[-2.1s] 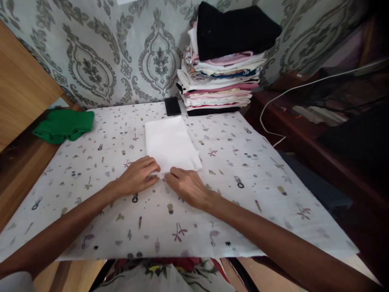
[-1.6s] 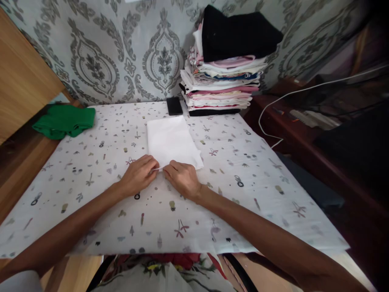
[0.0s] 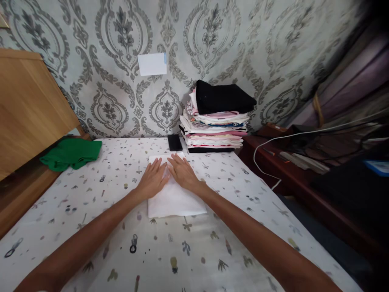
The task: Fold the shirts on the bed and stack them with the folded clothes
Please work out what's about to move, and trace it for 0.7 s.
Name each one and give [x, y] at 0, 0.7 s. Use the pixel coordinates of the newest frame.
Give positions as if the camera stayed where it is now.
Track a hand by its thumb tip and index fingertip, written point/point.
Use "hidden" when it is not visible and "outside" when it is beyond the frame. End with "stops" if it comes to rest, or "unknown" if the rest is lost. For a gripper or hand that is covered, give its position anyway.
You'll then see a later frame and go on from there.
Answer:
left hand: [169, 178]/[167, 167] [152, 183]/[149, 180]

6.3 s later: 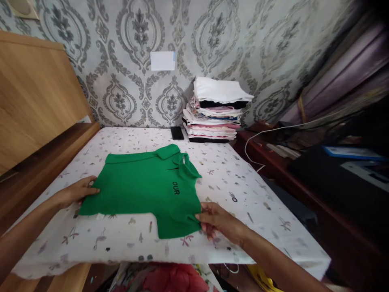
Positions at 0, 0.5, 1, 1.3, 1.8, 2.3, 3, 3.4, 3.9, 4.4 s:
green polo shirt: [146, 185] [149, 189] [144, 191] [147, 189] [148, 187] [146, 186] [142, 184] [145, 185] [151, 175] [149, 188]
left hand: [102, 190]/[99, 184] [176, 177]/[184, 170] [172, 167]/[179, 170] [187, 175]/[188, 166] [193, 174]/[187, 174] [181, 174]/[183, 172] [192, 188]/[194, 186] [173, 219]/[180, 224] [161, 188]/[163, 191] [126, 157]/[129, 156]
right hand: [192, 215]/[198, 216] [204, 178]/[197, 172] [198, 177]/[193, 177] [197, 172]/[195, 171] [195, 169]/[195, 167] [198, 168]/[185, 164] [200, 162]/[191, 161] [190, 181]/[188, 180] [192, 174]/[189, 174] [172, 152]/[167, 151]

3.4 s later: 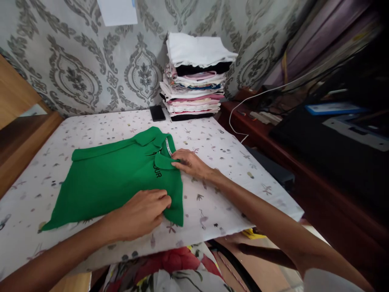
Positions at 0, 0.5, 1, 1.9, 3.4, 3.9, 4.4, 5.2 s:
green polo shirt: [122, 178] [127, 166] [131, 180] [129, 174] [137, 174] [130, 170] [130, 170] [121, 164]
left hand: [155, 211]/[163, 214] [137, 180]/[141, 183] [96, 151]/[101, 148] [106, 150]/[104, 142] [134, 127]/[134, 126] [125, 168]/[129, 155] [91, 220]/[102, 197] [80, 187]/[84, 185]
right hand: [171, 165]/[170, 164] [173, 157]/[171, 158] [151, 135]/[146, 135] [137, 145]/[133, 139] [147, 117]/[143, 112] [149, 163]/[141, 163] [180, 218]/[160, 212] [159, 159]/[160, 156]

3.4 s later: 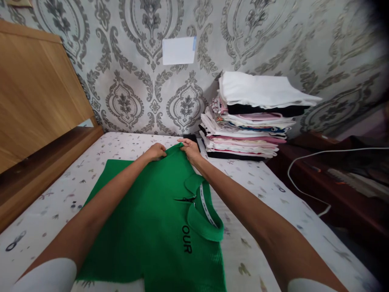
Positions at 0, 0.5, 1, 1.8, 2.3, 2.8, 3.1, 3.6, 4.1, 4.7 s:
green polo shirt: [155, 215] [151, 221] [151, 221] [143, 213] [141, 214] [140, 209] [140, 209] [140, 209] [149, 204] [145, 222]
left hand: [164, 155]/[164, 154] [146, 213]/[154, 193] outside/[110, 251] [91, 232]/[96, 223] [83, 232]/[87, 223] [157, 241]/[168, 220] [162, 248]/[172, 218] [112, 182]/[116, 169] [122, 165]/[123, 165] [135, 190]/[139, 181]
right hand: [180, 149]/[177, 142] [180, 230]/[169, 224] outside [192, 219]/[193, 211] [196, 222]/[186, 204] [179, 236]/[164, 222] [177, 242]/[171, 217] [177, 169]/[176, 167] [177, 154]/[178, 149] [196, 195]/[184, 174]

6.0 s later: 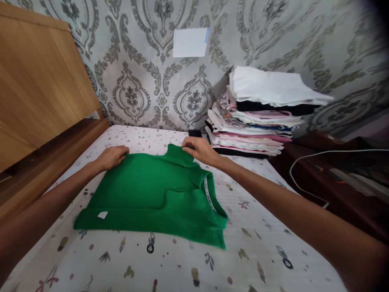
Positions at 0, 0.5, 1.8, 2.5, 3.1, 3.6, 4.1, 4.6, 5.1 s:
left hand: [123, 156]/[126, 156] [115, 163]/[121, 165] [177, 181]/[179, 182] [125, 162]/[129, 154] [104, 185]/[103, 187] [112, 166]/[116, 165] [113, 166]/[116, 163] [110, 175]/[114, 175] [89, 208]/[87, 203]
right hand: [184, 149]/[183, 150] [190, 182]/[185, 179] [207, 163]/[196, 160] [175, 183]/[175, 166] [152, 188]/[148, 177] [154, 170]/[152, 171] [147, 172]/[149, 169] [121, 199]/[124, 197] [123, 204]/[121, 204]

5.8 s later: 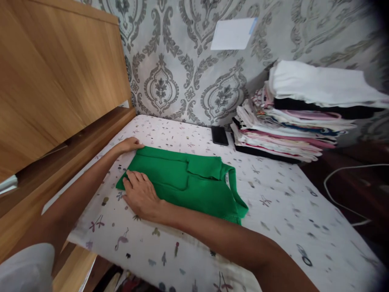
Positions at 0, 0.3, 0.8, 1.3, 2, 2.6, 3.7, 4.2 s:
green polo shirt: [182, 181] [181, 178] [183, 179] [190, 180] [191, 181] [190, 181] [203, 184] [204, 182]
left hand: [144, 147]/[138, 148] [144, 149]/[137, 148] [148, 148]/[145, 143] [183, 152]/[181, 150] [184, 160]/[189, 155] [168, 153]/[164, 152] [228, 157]/[228, 157] [235, 157]/[230, 156]
right hand: [124, 194]/[124, 181] [127, 189]/[120, 185] [136, 183]/[129, 173] [171, 198]/[162, 186] [174, 206]/[170, 192] [155, 201]/[152, 194] [241, 225]/[243, 220] [242, 225]/[242, 222]

